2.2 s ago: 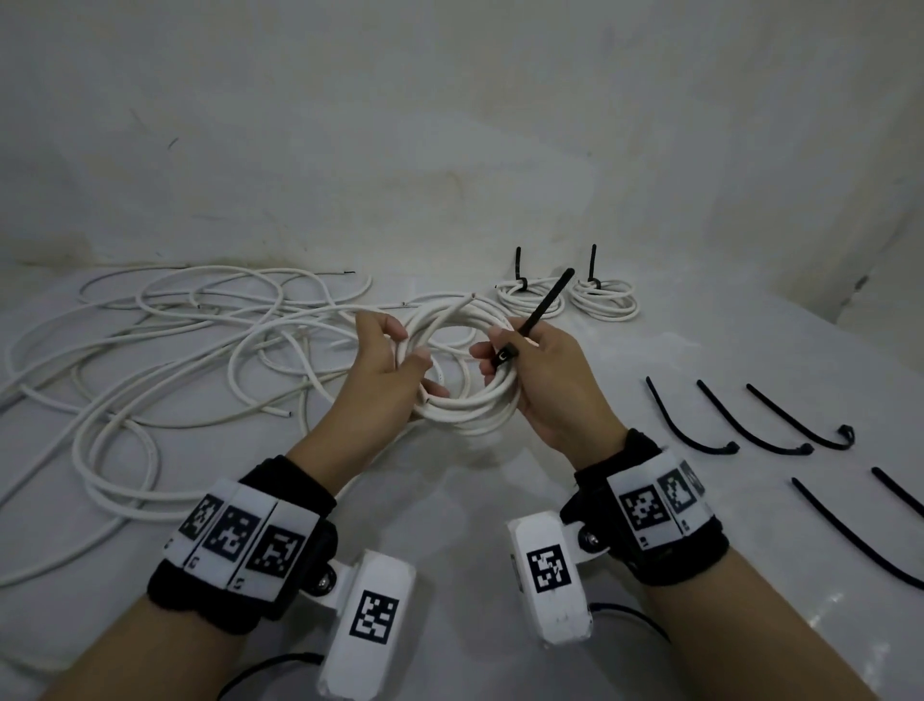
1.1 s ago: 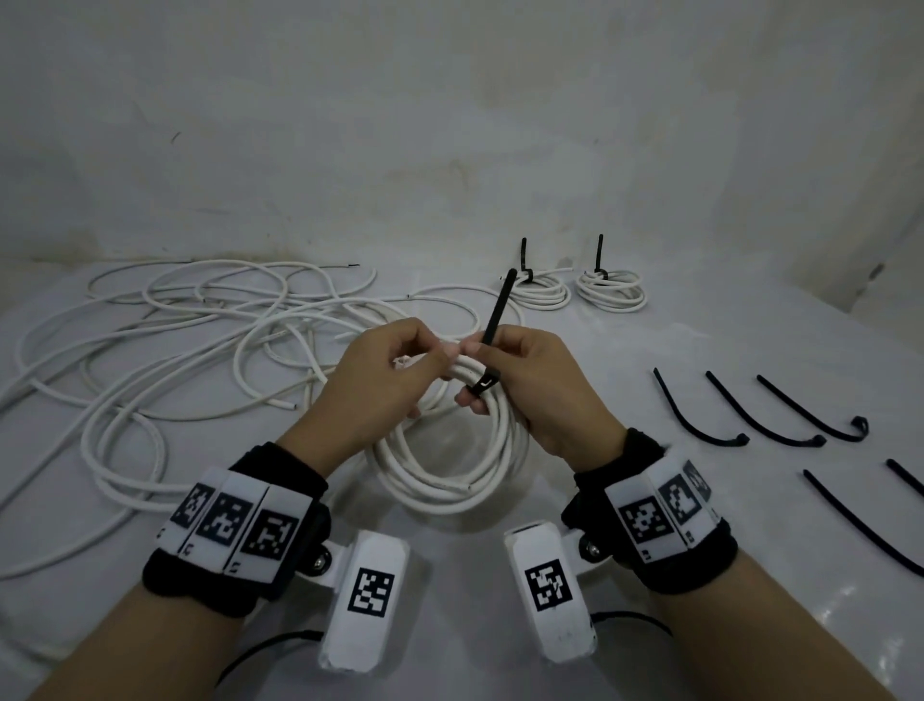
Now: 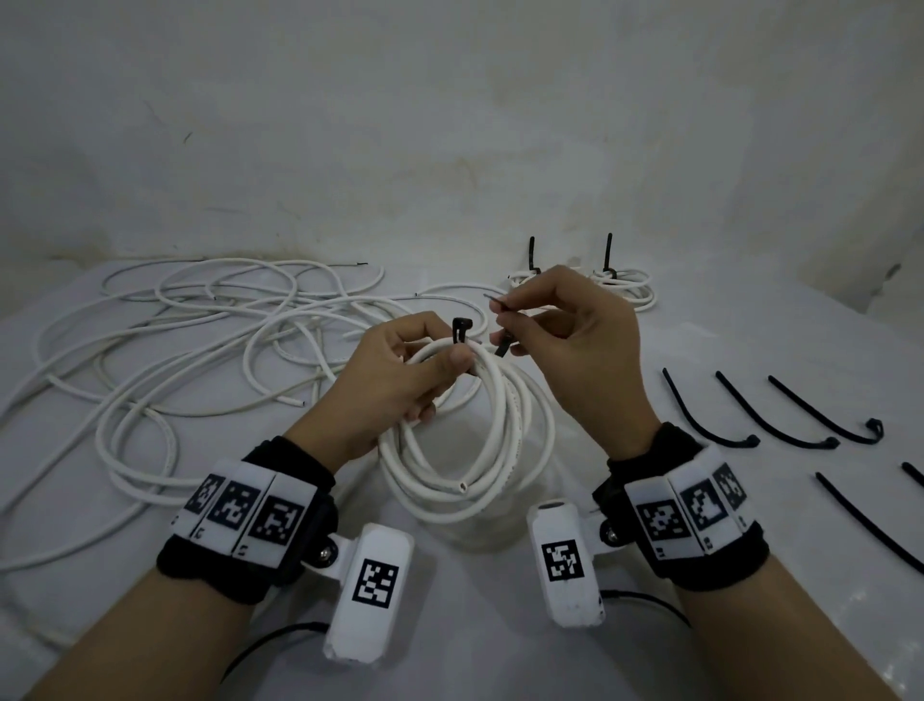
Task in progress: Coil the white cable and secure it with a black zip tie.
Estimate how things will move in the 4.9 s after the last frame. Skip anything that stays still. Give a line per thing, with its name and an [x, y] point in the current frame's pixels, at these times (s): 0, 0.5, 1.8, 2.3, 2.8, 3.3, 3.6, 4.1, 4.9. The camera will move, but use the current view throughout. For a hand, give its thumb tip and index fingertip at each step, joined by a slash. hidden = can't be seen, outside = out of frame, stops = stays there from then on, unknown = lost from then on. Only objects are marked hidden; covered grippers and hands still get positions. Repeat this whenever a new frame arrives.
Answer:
white cable: [466, 434] [466, 439] [460, 443] [464, 442] [470, 439] [478, 417] stops
black zip tie: [479, 332] [471, 328] [467, 350] [479, 353] [488, 323] [519, 313] [523, 308] [529, 305] [532, 301]
left hand: [475, 347]/[473, 360] [463, 336]/[458, 362] [479, 349]/[460, 368] [494, 352]/[487, 340] [485, 339]/[464, 328] [474, 314]/[470, 332] [472, 308]/[469, 322] [477, 319]/[476, 339] [461, 313]/[465, 332]
right hand: [507, 316]/[509, 309] [495, 328]/[490, 317] [486, 337]/[476, 329] [490, 311]/[496, 318] [470, 333]/[469, 331] [503, 309]/[495, 319] [507, 302]/[499, 305] [510, 305]/[499, 312] [479, 352]/[498, 330]

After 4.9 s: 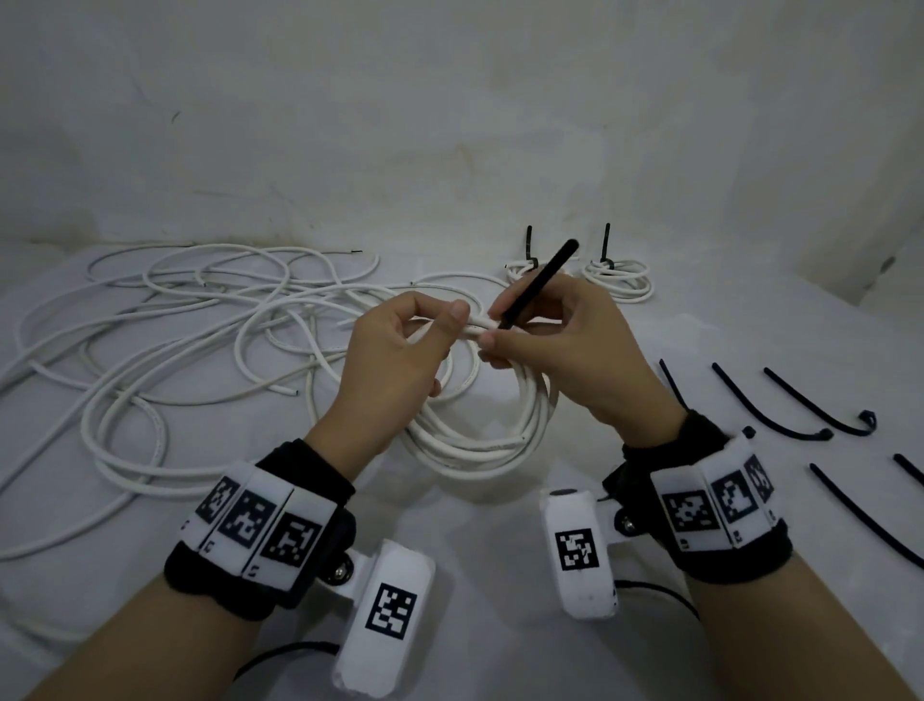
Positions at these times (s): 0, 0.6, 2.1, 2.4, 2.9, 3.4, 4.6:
white cable: [478, 400] [483, 401] [466, 332] [477, 318] [683, 187] [689, 247] [689, 282]
black zip tie: [531, 288] [536, 288] [412, 245] [424, 227] [683, 89] [667, 205] [665, 241]
left hand: [460, 299]/[463, 319] [458, 295]/[458, 328] [394, 281]/[440, 305] [403, 262]/[457, 287] [549, 298]/[553, 303] [532, 340]/[519, 311] [533, 336]/[519, 318]
right hand: [478, 339]/[497, 317] [518, 281]/[506, 298] [481, 307]/[496, 270] [511, 280]/[510, 258] [721, 167]/[705, 176] [710, 234]/[706, 242] [715, 232]/[719, 237]

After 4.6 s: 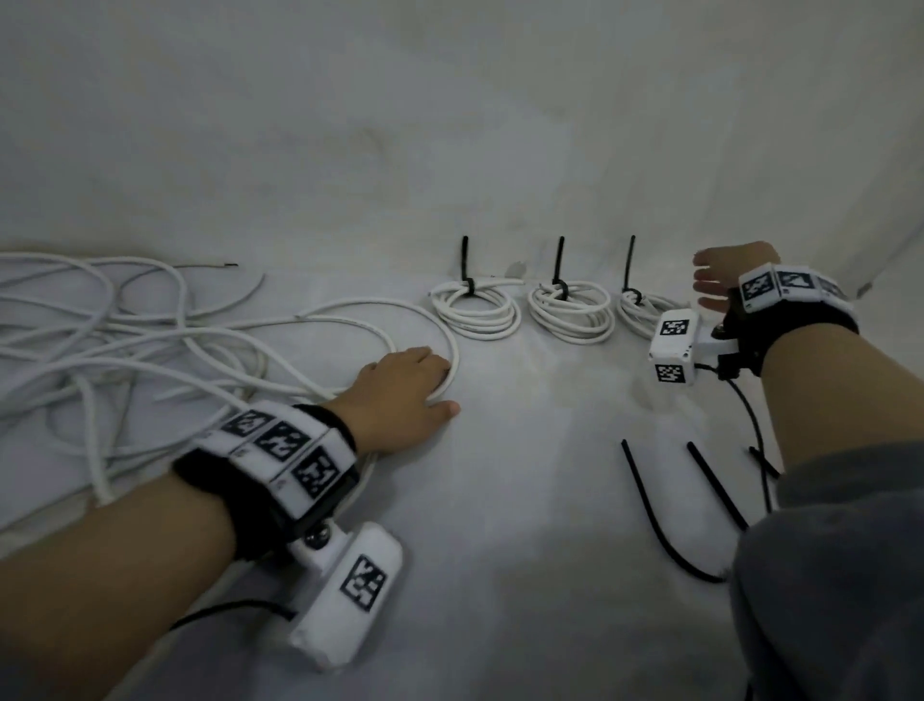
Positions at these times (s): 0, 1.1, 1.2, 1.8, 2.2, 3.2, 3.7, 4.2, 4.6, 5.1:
white cable: [188, 335] outside outside outside outside outside outside [126, 378] [155, 383] [166, 380]
left hand: [459, 403]/[445, 369] [315, 545]/[311, 479] [325, 506]/[318, 412] [44, 412]/[82, 540] outside outside [32, 159]/[115, 298] [73, 176]/[96, 331] [31, 134]/[73, 271] [6, 167]/[1, 260]
right hand: [691, 257]/[693, 260] [341, 346]/[347, 352] [291, 316]/[292, 331] outside/[62, 69] outside/[83, 41] [163, 390]/[89, 398] [88, 226]/outside [240, 147]/[176, 183] [275, 128]/[178, 147] [243, 142]/[145, 178]

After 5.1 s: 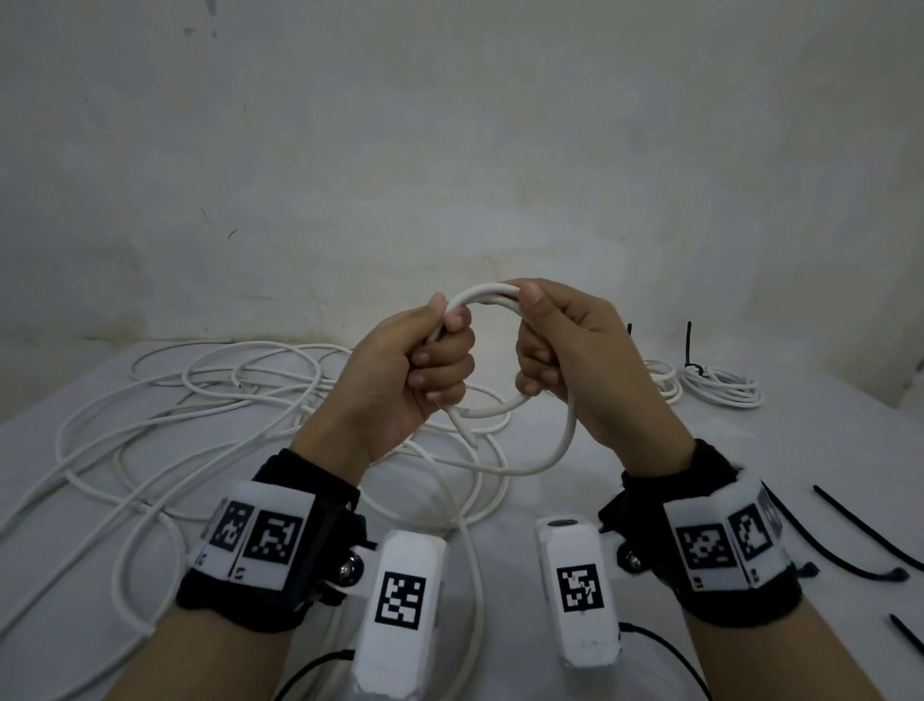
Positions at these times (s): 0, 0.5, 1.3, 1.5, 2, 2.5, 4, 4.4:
white cable: [505, 369] [433, 314] [402, 315] [474, 360] [478, 346] [475, 348] [562, 311] [586, 310]
left hand: [445, 296]/[449, 327] [350, 257]/[349, 284] [363, 271]/[370, 295] [452, 307]/[461, 340] [426, 266]/[433, 334] [442, 260]/[418, 321] [412, 337]/[420, 359] [430, 361]/[452, 384]
right hand: [520, 284]/[484, 298] [514, 319]/[492, 316] [430, 381]/[420, 384] [460, 339]/[466, 336] [494, 296]/[494, 270] [491, 317]/[468, 314] [624, 220]/[644, 297] [654, 221]/[658, 305]

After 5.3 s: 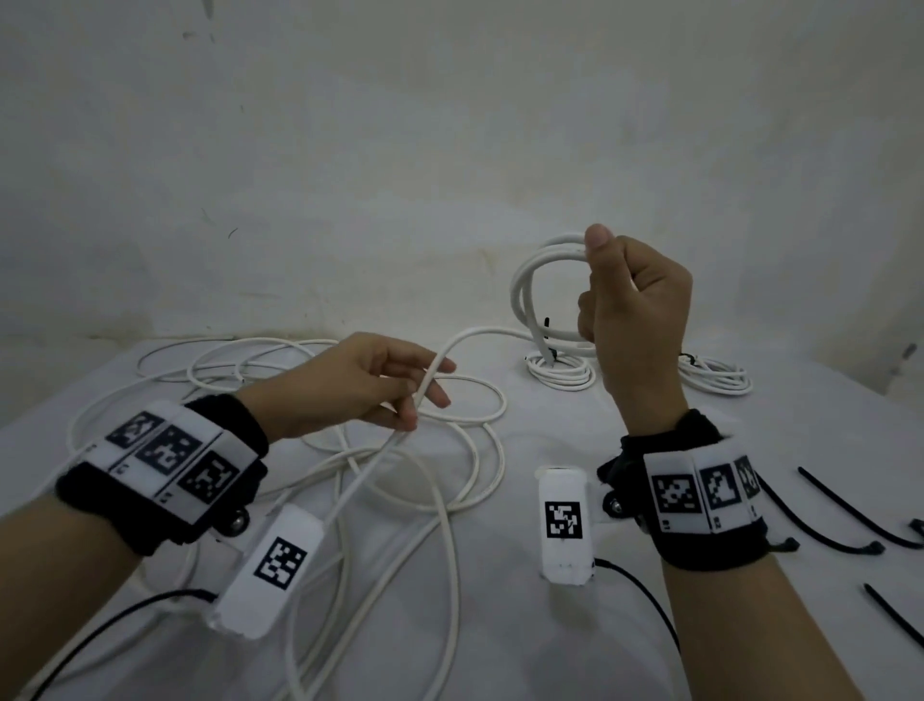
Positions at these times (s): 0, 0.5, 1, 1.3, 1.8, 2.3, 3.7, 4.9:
white cable: [546, 304] [512, 309] [506, 318] [512, 313] [465, 324] [468, 325] [438, 335] [415, 324]
left hand: [407, 388]/[454, 373] [431, 365]/[462, 357] [446, 355]/[431, 332] [430, 334]/[405, 329] [444, 283]/[449, 278] [448, 271]/[476, 289] [401, 275]/[422, 295] [361, 266]/[392, 283]
right hand: [593, 224]/[614, 301] [554, 237]/[585, 310] [565, 244]/[580, 314] [580, 238]/[586, 306] [512, 254]/[523, 318] [504, 255]/[468, 313] [493, 356]/[491, 361] [511, 366]/[502, 358]

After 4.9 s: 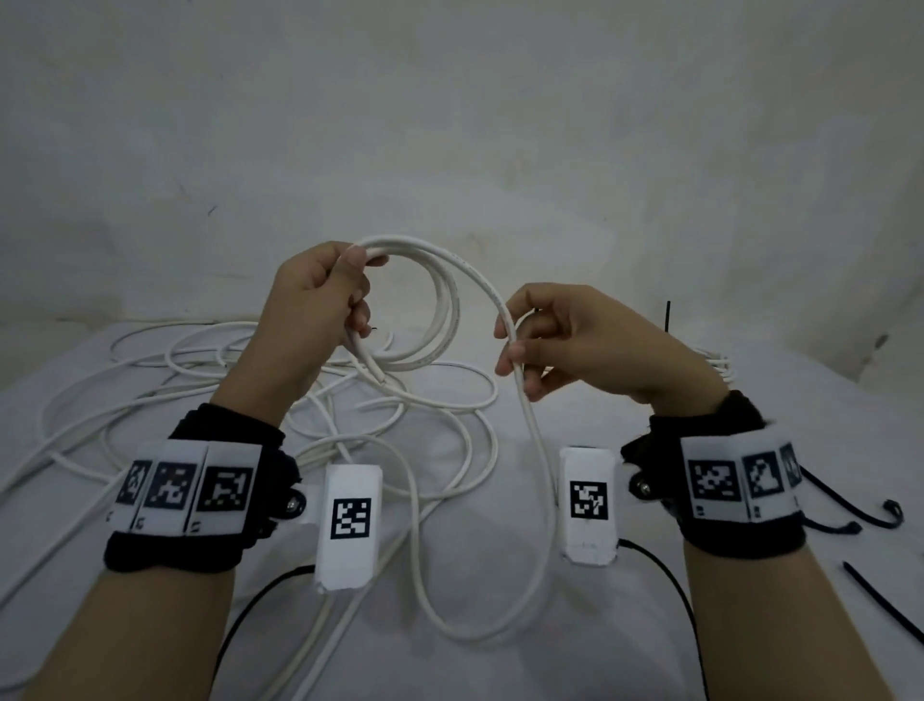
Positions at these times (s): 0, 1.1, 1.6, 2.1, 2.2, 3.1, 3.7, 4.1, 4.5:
white cable: [411, 306] [472, 306] [496, 312] [621, 304] [626, 315] [467, 416] [457, 426] [431, 421] [357, 372]
left hand: [355, 245]/[387, 264] [429, 265]/[455, 277] [470, 281]/[489, 300] [574, 599]/[604, 596] [528, 553]/[545, 573] [417, 383]/[397, 332] [438, 366]/[433, 410] [392, 345]/[398, 395] [280, 328]/[315, 337]
right hand: [510, 350]/[501, 343] [511, 260]/[475, 276] [543, 241]/[549, 296] [705, 246]/[696, 308] [712, 260]/[701, 317] [523, 360]/[527, 407] [481, 373]/[475, 420] [460, 347]/[457, 334] [414, 335]/[381, 330]

